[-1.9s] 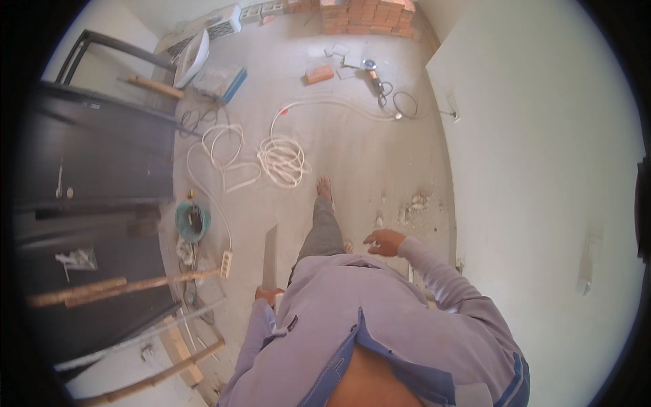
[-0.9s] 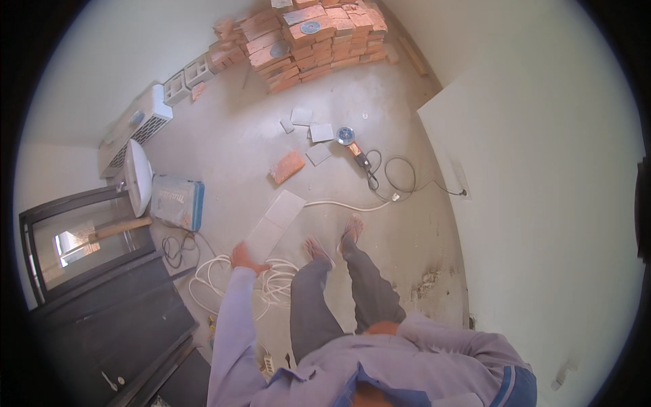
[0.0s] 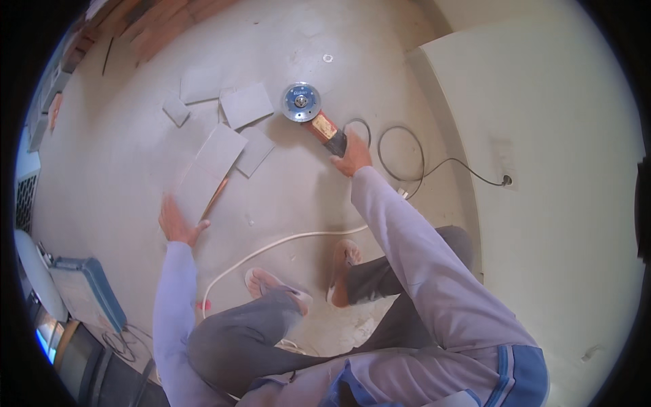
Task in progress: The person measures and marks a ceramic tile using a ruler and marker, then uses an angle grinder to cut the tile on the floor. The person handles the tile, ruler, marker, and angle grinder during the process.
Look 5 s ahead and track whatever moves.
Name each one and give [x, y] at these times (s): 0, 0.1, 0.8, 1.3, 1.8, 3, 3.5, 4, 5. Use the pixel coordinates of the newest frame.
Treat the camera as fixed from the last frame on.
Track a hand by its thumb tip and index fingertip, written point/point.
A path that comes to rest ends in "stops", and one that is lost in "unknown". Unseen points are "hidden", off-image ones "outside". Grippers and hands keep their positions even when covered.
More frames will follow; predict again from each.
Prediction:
long gray ceramic tile: [209, 173] [209, 169] [203, 166] [199, 167] [243, 142] [243, 142] [243, 142] [243, 142] [202, 182]
red angle grinder: [321, 124] [321, 123] [318, 122] [317, 121] [269, 120] [220, 154] [213, 157] [217, 158] [221, 177]
left hand: [204, 219]/[170, 190] [205, 220]/[170, 191] [199, 214]/[168, 182] [205, 214]/[169, 187] [189, 148]/[208, 146] [187, 162]/[233, 136] [177, 168]/[212, 135] [177, 159]/[216, 135] [215, 213]/[180, 192]
right hand: [334, 157]/[348, 128] [330, 158]/[345, 128] [319, 151]/[336, 129] [320, 149]/[333, 129] [276, 161]/[285, 133] [249, 216]/[253, 152] [247, 213]/[248, 154] [245, 216]/[249, 157] [243, 209]/[246, 175]

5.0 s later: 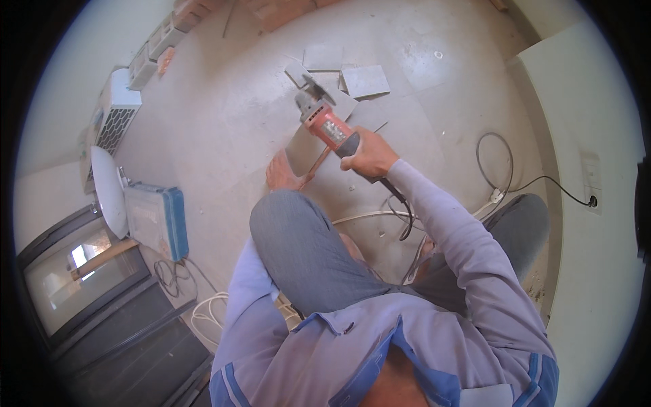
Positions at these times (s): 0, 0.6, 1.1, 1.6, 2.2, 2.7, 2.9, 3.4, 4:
long gray ceramic tile: [308, 143] [327, 114] stops
red angle grinder: [331, 128] [313, 139] stops
right hand: [345, 165]/[352, 138] [328, 173]/[338, 149] [322, 165]/[330, 143] stops

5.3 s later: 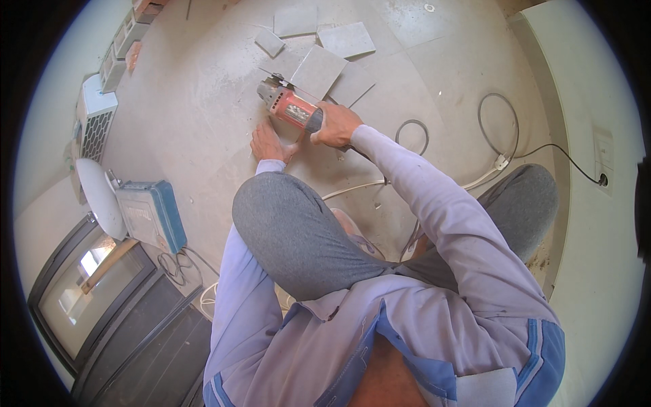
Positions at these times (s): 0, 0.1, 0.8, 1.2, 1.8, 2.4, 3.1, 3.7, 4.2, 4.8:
right hand: [315, 141]/[319, 113] [315, 141]/[319, 113] [316, 142]/[319, 114] [319, 144]/[321, 115] [315, 140]/[320, 115] [320, 144]/[322, 118] [320, 143]/[323, 116] [324, 148]/[326, 120] [322, 144]/[324, 119] [326, 150]/[329, 121]

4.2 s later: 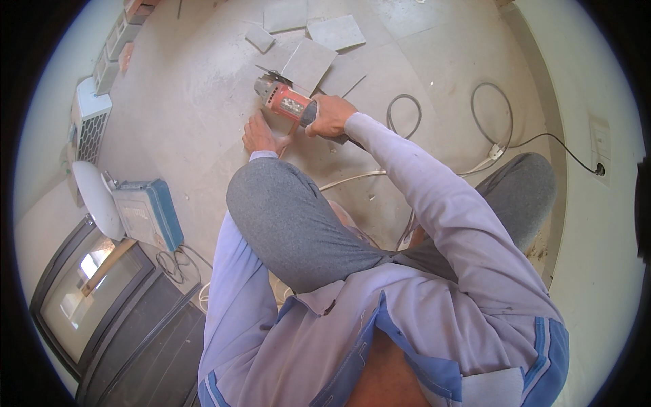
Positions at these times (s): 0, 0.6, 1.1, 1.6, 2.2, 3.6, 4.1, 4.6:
long gray ceramic tile: [298, 83] [294, 82] [294, 83] [294, 81] [292, 76] [282, 73] stops
red angle grinder: [288, 103] [292, 106] [294, 108] [298, 108] stops
left hand: [292, 136]/[259, 111] [292, 129]/[259, 114] [287, 135]/[254, 108] [285, 135]/[252, 106] [281, 134]/[251, 105] [284, 125]/[243, 104] [280, 126]/[241, 104] [279, 124]/[243, 104]
right hand: [313, 135]/[315, 111] [317, 140]/[319, 112] [318, 142]/[321, 112] [322, 144]/[325, 114] [326, 143]/[328, 113] stops

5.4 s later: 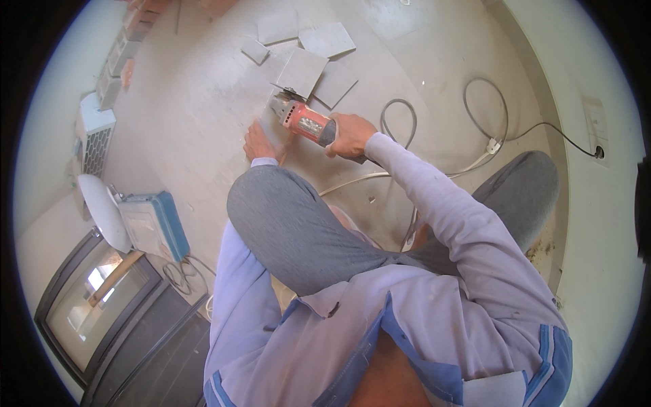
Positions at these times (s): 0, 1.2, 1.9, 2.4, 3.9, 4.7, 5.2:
long gray ceramic tile: [290, 86] [302, 92] [303, 94] [300, 93] [294, 89] stops
left hand: [286, 146]/[256, 118] [299, 144]/[268, 124] [302, 145]/[266, 125] [297, 147]/[265, 122] [293, 147]/[260, 122] stops

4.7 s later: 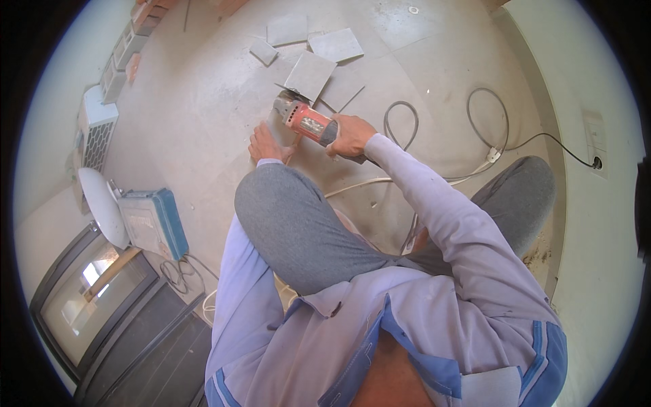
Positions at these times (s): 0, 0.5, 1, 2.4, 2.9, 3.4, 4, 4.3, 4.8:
long gray ceramic tile: [297, 90] [295, 87] [295, 88] [292, 88] [291, 89] [290, 88] [290, 90] [289, 89] [275, 121]

